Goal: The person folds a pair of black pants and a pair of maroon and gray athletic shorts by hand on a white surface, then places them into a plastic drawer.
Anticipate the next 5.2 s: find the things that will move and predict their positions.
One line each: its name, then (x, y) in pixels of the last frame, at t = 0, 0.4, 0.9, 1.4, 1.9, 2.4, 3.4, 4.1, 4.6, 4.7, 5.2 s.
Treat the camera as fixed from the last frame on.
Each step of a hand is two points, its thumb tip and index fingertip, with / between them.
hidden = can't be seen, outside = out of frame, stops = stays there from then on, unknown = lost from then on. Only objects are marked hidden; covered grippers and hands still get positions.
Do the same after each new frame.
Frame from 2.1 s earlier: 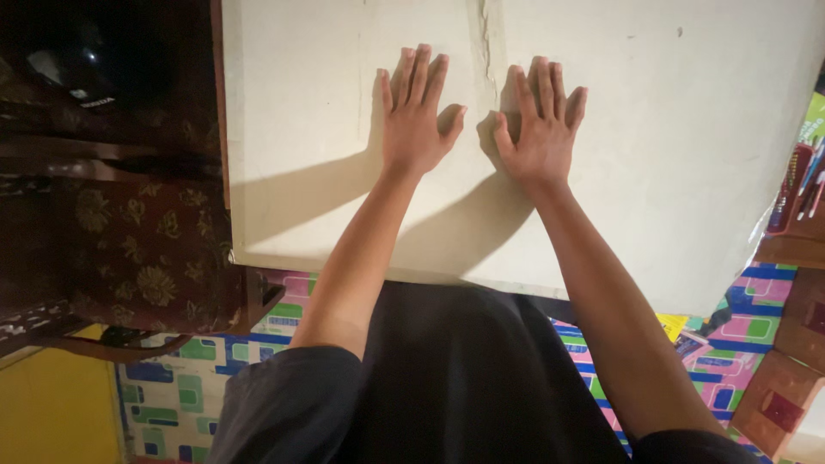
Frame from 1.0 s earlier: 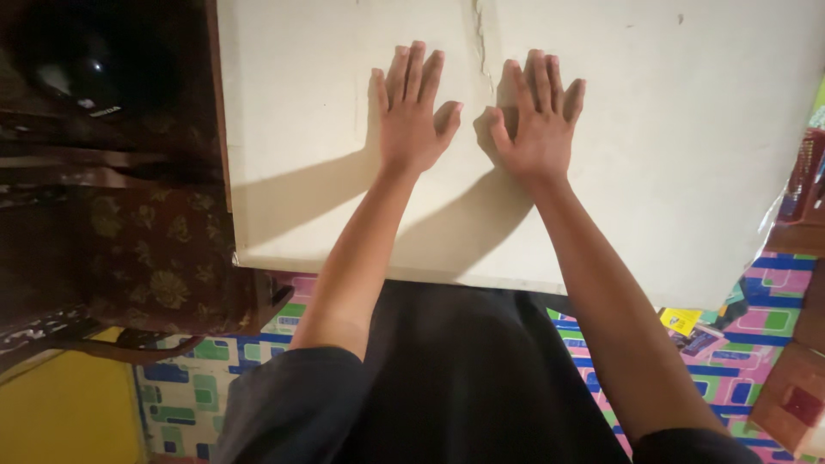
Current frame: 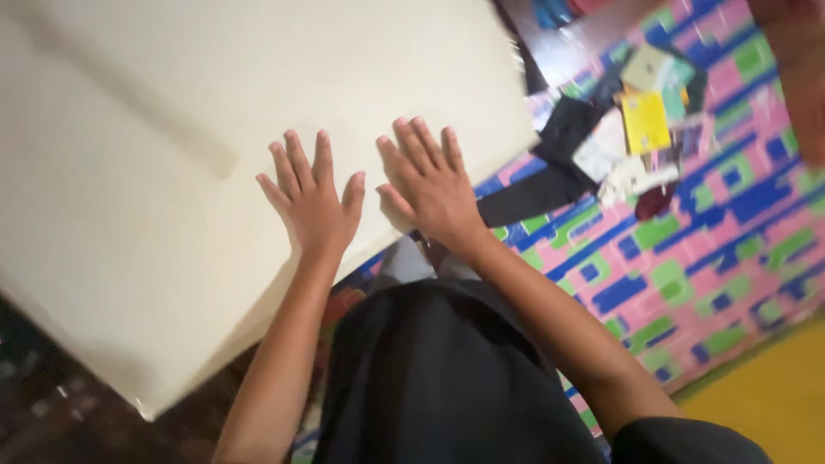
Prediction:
black pants: (552, 168) (552, 168) (552, 168) (552, 168) (554, 155) (607, 176) (604, 271) (439, 396) (351, 249) (270, 248) (288, 289)
left hand: (360, 176)/(321, 137) (471, 204)/(463, 161) (657, 242)/(683, 208) (658, 176)/(668, 150) (566, 151)/(557, 127) (674, 199)/(667, 195) (616, 382)/(569, 354) outside (253, 371)/(251, 324) (186, 402)/(172, 372) (160, 446)/(138, 439)
right hand: (384, 186)/(386, 135) (450, 251)/(456, 205) (665, 313)/(679, 307) (659, 247)/(652, 240) (623, 189)/(623, 181) (645, 198)/(668, 173) (674, 397)/(678, 350) (533, 386)/(510, 393) (311, 192)/(293, 157) (271, 180)/(264, 134) (259, 262)/(253, 182)

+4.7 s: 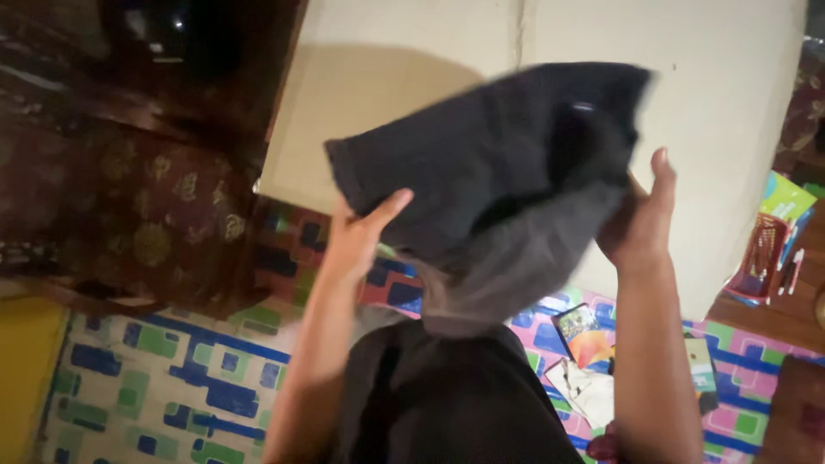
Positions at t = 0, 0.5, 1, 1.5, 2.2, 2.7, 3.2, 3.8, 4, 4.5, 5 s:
black pants: (503, 187) (472, 220) (510, 211) (474, 279) (520, 64) (510, 99) (505, 123) (496, 145) (491, 147) (507, 211) (514, 255)
left hand: (400, 203)/(393, 177) (419, 208)/(440, 190) (354, 128)/(354, 109) (351, 226)/(348, 220) (441, 57)/(426, 0) (424, 177)/(423, 147) (519, 293)/(502, 269) (508, 338)/(494, 336) (497, 346)/(488, 334) (521, 393)/(519, 364) (509, 415)/(514, 409)
right hand: (628, 165)/(614, 140) (504, 187)/(547, 148) (614, 275)/(639, 207) (572, 324)/(578, 306) (620, 131)/(687, 100) (597, 289)/(605, 302) (594, 332)/(600, 315) (549, 348)/(545, 339) (537, 366)/(534, 352) (550, 402)/(583, 359) (562, 430)/(562, 406)

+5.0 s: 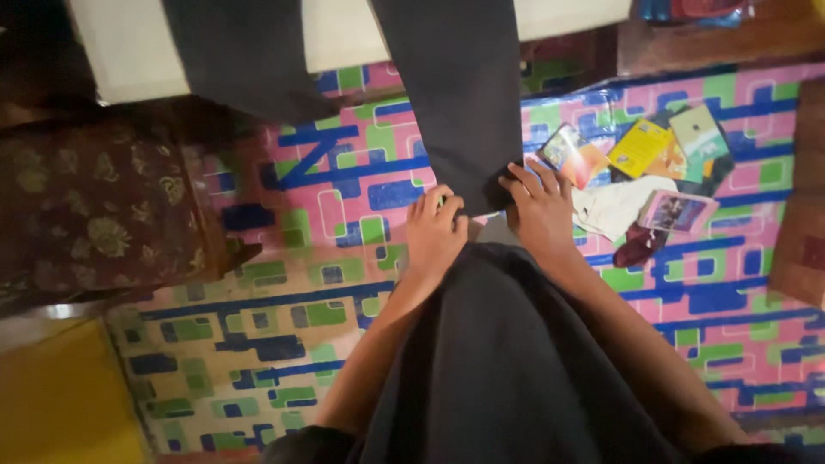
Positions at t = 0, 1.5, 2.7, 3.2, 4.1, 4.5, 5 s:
black pants: (419, 58) outside outside outside outside outside outside
left hand: (460, 214)/(460, 204) outside outside outside outside outside outside
right hand: (518, 204)/(507, 178) outside outside outside outside outside outside

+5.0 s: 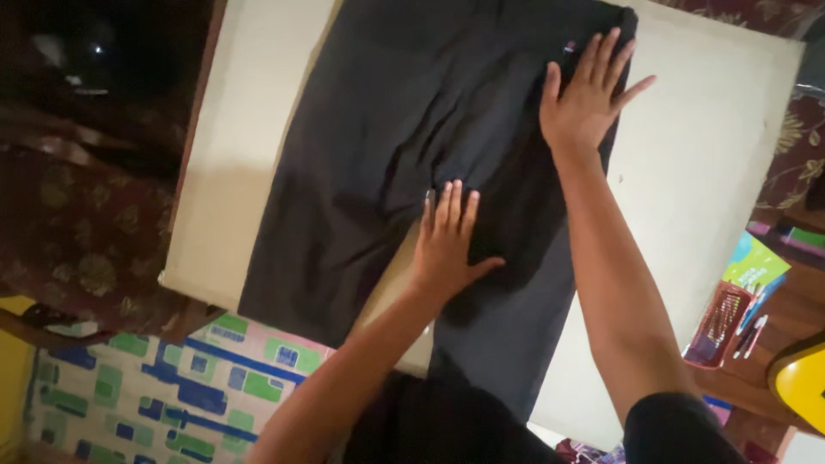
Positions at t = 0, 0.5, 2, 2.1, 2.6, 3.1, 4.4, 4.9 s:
black pants: (438, 174) (434, 183) (424, 177) (430, 175) (435, 188) (415, 206) (323, 306) (291, 340)
left hand: (499, 261)/(472, 195) (492, 306)/(479, 257) (391, 31)/outside (395, 36)/outside (435, 164)/(432, 99) (312, 282)/(328, 253) (206, 452)/(211, 376) (195, 443)/(197, 413)
right hand: (529, 79)/(576, 39) (468, 63)/(502, 10) (304, 266)/(324, 233) (315, 274)/(332, 243) (320, 321)/(365, 313) (307, 377)/(314, 360) outside/(276, 439) outside

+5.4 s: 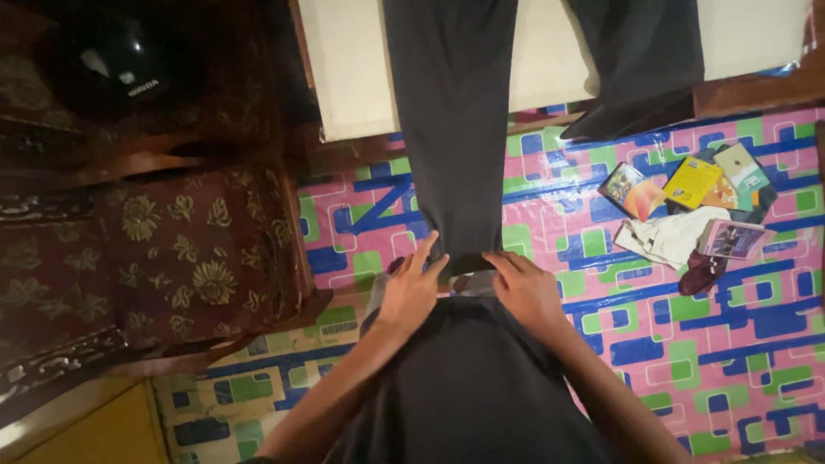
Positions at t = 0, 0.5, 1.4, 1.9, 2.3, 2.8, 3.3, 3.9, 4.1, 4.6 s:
black pants: (490, 64) (485, 40) outside outside outside outside outside outside outside outside
left hand: (431, 279)/(443, 258) (433, 274)/(439, 250) outside outside outside (401, 68)/(383, 47) (422, 54)/(411, 7) (426, 62)/(407, 23) (454, 53)/(421, 20) (506, 52)/(436, 19)
right hand: (498, 274)/(490, 257) (503, 260)/(494, 246) outside outside outside (496, 61)/(515, 41) (463, 19)/outside outside outside outside

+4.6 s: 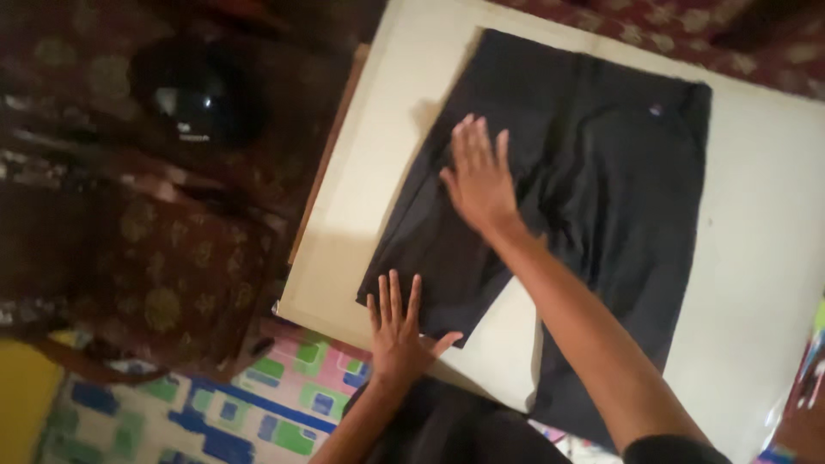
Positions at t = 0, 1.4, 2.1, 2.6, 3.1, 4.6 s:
black pants: (541, 219) (554, 264) (609, 289) (556, 210) (563, 200) (570, 224)
left hand: (459, 336)/(413, 277) outside (609, 438)/(593, 432) (582, 357)/(558, 332) (599, 232)/(586, 214) (566, 378)/(557, 341)
right hand: (442, 178)/(458, 135) outside outside/(712, 461) (649, 357)/(667, 346) (663, 232)/(675, 233) (681, 393)/(709, 372)

